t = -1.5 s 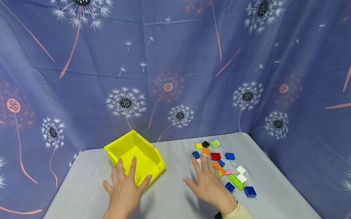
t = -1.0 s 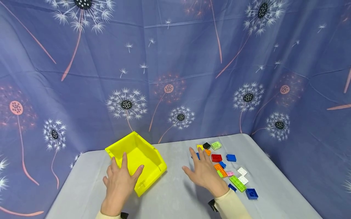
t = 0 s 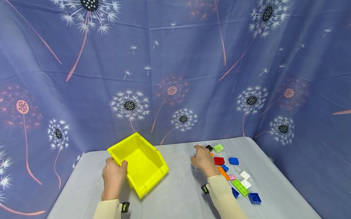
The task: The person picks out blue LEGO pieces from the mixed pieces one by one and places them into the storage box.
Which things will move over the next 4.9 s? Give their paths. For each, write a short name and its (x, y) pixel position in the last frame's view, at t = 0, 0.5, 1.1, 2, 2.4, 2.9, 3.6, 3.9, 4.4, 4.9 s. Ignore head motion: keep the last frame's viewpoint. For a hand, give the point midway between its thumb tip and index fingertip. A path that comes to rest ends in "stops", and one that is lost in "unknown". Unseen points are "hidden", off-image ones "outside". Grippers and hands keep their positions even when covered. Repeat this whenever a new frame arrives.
blue square LEGO brick: hidden hidden (194, 159) (192, 155) (190, 153) (186, 152) (174, 154) (168, 156) (155, 159) (145, 160)
right hand: (197, 153) (197, 155) (198, 160) (196, 156) (194, 154) (188, 152) (175, 154) (169, 156) (156, 159) (146, 160)

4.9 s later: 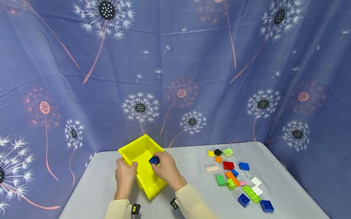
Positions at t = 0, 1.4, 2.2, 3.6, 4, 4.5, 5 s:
blue square LEGO brick: (155, 161) (150, 163) (148, 171) stops
right hand: (155, 161) (152, 165) (151, 165) (210, 145) (223, 147) (237, 145) (241, 147)

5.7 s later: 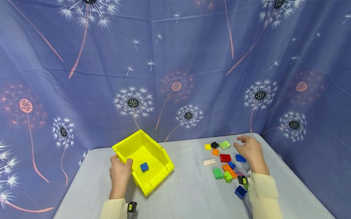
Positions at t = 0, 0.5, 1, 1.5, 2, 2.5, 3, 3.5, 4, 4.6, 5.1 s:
blue sloped LEGO brick: (241, 158) (241, 158) hidden hidden hidden (238, 152) (236, 139) (229, 137) (214, 137) (189, 140) (166, 145)
right hand: (241, 143) (242, 149) (240, 156) (240, 160) (242, 161) (242, 156) (237, 140) (230, 138) (214, 138) (187, 142) (165, 147)

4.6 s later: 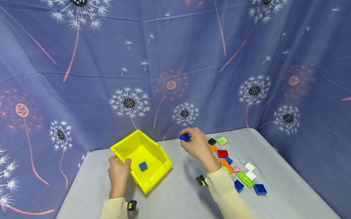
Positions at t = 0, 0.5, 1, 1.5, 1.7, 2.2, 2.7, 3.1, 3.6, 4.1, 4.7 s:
blue sloped LEGO brick: (185, 137) (163, 143) (148, 152) (144, 160) (144, 160) (141, 161) stops
right hand: (183, 139) (162, 145) (147, 155) (145, 163) (145, 164) (144, 165) (148, 158) (164, 151) (182, 148) (206, 141) (230, 142)

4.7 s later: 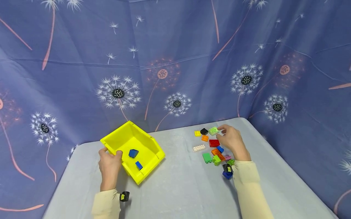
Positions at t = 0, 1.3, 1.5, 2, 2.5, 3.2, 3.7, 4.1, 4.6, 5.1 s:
right hand: (222, 133) (225, 146) (225, 148) (224, 150) (223, 151) (225, 152) stops

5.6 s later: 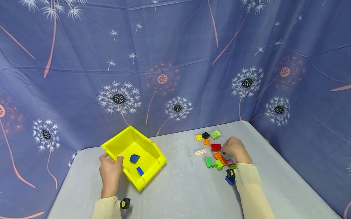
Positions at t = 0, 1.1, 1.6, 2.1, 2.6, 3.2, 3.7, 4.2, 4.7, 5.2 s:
small blue LEGO piece: hidden (220, 143) (220, 141) (218, 139) (218, 137) (214, 136) (211, 136) (206, 135) (203, 136) (200, 137)
right hand: (228, 153) (225, 147) (224, 144) (222, 142) (221, 140) (218, 137) (214, 137) (210, 137) (207, 137) (203, 138)

